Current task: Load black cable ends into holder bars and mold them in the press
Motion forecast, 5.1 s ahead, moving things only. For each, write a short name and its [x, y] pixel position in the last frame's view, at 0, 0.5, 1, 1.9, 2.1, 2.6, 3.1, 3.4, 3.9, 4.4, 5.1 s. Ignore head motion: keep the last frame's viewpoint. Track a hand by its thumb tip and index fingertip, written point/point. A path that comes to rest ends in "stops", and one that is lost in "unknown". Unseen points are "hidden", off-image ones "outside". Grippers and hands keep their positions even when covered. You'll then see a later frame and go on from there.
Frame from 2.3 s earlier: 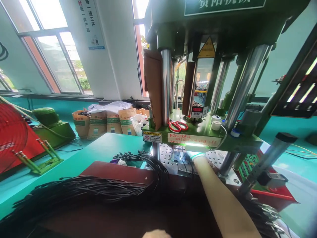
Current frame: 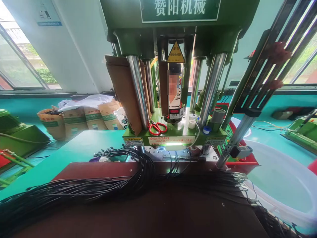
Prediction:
large bundle of black cables: [64, 193] [64, 193] [64, 193] [64, 193] [64, 193] [64, 193] [64, 193] [64, 193] [68, 189] [74, 180] [39, 193]
small bunch of black cables with metal plugs: hidden hidden hidden [215, 182] [219, 181] [227, 183] [213, 183] hidden hidden hidden hidden

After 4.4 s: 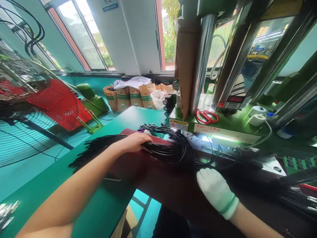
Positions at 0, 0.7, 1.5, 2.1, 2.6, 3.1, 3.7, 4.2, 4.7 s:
large bundle of black cables: [136, 143] [120, 145] [121, 144] [122, 137] [130, 145] [134, 144] [136, 139] [133, 137] [123, 136]
left hand: [144, 145]/[151, 143] [109, 154]/[123, 139] [103, 144]/[116, 134] [103, 125]/[104, 126] [120, 132]/[120, 132] [143, 166]/[152, 152] [148, 148]/[149, 142] [141, 143]/[147, 137] [137, 141]/[143, 142]
right hand: [205, 175]/[203, 182] [187, 158]/[183, 158] [173, 147]/[172, 149] [170, 151]/[171, 153] [167, 155]/[167, 156] [168, 155]/[167, 157] [163, 154]/[164, 156] [155, 149]/[156, 151] [144, 149]/[144, 146]

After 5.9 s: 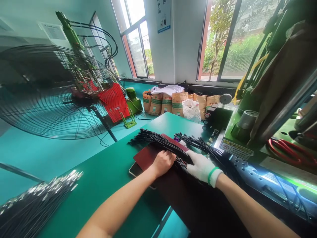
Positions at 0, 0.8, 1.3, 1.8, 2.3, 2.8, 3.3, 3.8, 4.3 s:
left hand: [174, 158]/[173, 160] [148, 133]/[153, 131] [148, 120]/[151, 121] [154, 144]/[166, 129] [152, 138]/[155, 137] [151, 118]/[153, 119] [159, 135]/[163, 130] [168, 144]/[166, 135] [161, 128]/[164, 125]

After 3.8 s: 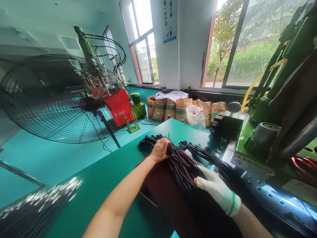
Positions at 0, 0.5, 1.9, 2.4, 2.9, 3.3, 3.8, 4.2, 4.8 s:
large bundle of black cables: [176, 160] [178, 156] [166, 157] [170, 166] [181, 182] stops
left hand: [173, 154]/[171, 144] [166, 137]/[169, 133] [154, 142]/[155, 142] unknown
right hand: [196, 177]/[186, 166] [201, 176]/[192, 160] [187, 184]/[187, 173] [180, 196]/[189, 180] unknown

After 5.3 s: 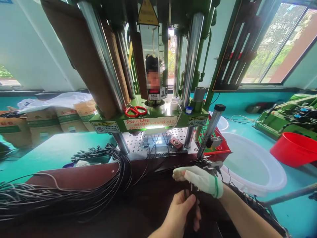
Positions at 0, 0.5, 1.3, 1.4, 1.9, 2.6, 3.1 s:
small bunch of black cables with metal plugs: [191, 190] [199, 186] [173, 180] [173, 179] [188, 181] [185, 180] [176, 172]
metal holder bar: hidden hidden [178, 158] [182, 161] [194, 165] stops
left hand: [194, 191]/[196, 200] [202, 189]/[203, 196] [178, 180]/[178, 184] [178, 179]/[178, 185] [198, 183]/[193, 190] [193, 181]/[190, 189] [181, 171]/[180, 176]
right hand: [185, 170]/[175, 169] [186, 158]/[181, 160] [186, 164]/[184, 162] [191, 170]/[190, 170] [203, 176]/[199, 183] [201, 179]/[196, 175] [202, 178]/[197, 172]

